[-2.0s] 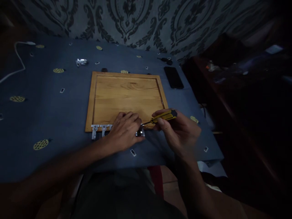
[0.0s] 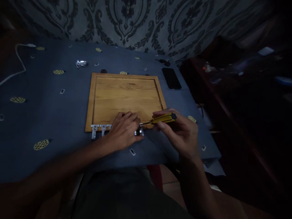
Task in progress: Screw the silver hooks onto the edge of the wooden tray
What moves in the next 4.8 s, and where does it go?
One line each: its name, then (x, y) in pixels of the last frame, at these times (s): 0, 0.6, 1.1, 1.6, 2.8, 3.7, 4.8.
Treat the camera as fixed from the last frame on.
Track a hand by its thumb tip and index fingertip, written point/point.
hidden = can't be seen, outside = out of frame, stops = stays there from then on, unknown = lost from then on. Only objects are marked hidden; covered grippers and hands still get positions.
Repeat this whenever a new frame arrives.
yellow and black screwdriver: (160, 119) (159, 120) (182, 120) (164, 120) (160, 120) (165, 123) (159, 119)
right hand: (154, 121)/(152, 116) (150, 119)/(155, 124) (174, 115)/(175, 116) (158, 117)/(160, 120) (150, 121)/(152, 121) (158, 120)/(158, 120) (151, 120)/(150, 121)

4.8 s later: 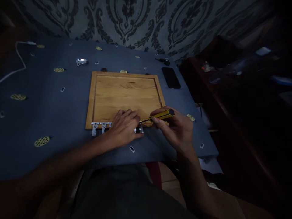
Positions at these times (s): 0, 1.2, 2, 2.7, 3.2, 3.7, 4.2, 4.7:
yellow and black screwdriver: (158, 116) (165, 119) (173, 115) (166, 116) stops
left hand: (141, 134)/(136, 124) (141, 134)/(137, 124) (140, 134)/(136, 125) (141, 133)/(137, 124) (144, 134)/(137, 123) (146, 125)/(134, 117) (145, 129)/(138, 123) (145, 123)/(141, 122)
right hand: (151, 117)/(150, 118) (159, 117)/(158, 117) (170, 116)/(168, 112) (148, 128)/(146, 127) unknown

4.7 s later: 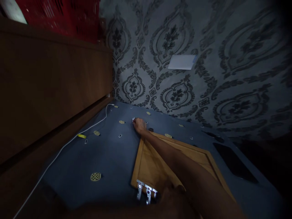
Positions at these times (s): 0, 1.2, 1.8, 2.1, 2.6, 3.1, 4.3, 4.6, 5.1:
small metal screw: hidden hidden hidden (213, 203) outside outside stops
left hand: outside/(193, 214) outside/(190, 216) outside/(191, 216) outside/(189, 215) outside/(188, 217) outside stops
right hand: (131, 125)/(133, 122) (128, 135)/(128, 130) (145, 137)/(145, 137) (209, 199)/(213, 200) outside outside outside outside/(193, 217) outside

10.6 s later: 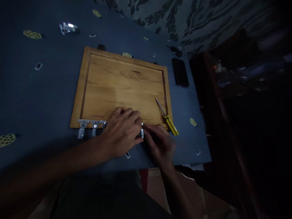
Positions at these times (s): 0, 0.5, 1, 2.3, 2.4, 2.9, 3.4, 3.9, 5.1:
right hand: (144, 130)/(141, 125) (144, 130)/(139, 127) (146, 129)/(142, 125) (143, 129)/(141, 130) (143, 128)/(141, 130) (146, 133)/(138, 129) (148, 132)/(139, 127) (148, 131)/(138, 128) (169, 124)/(169, 120)

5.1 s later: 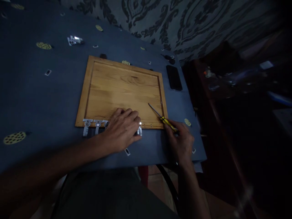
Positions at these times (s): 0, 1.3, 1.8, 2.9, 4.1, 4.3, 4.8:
yellow and black screwdriver: (164, 119) (173, 123) (172, 123) (167, 121) (165, 123) (165, 124) (165, 125)
right hand: (165, 124)/(165, 120) (192, 118)/(185, 116) (187, 119)/(182, 116) (171, 120)/(170, 110) (166, 122)/(168, 113) (163, 121)/(170, 118) (163, 123)/(169, 119)

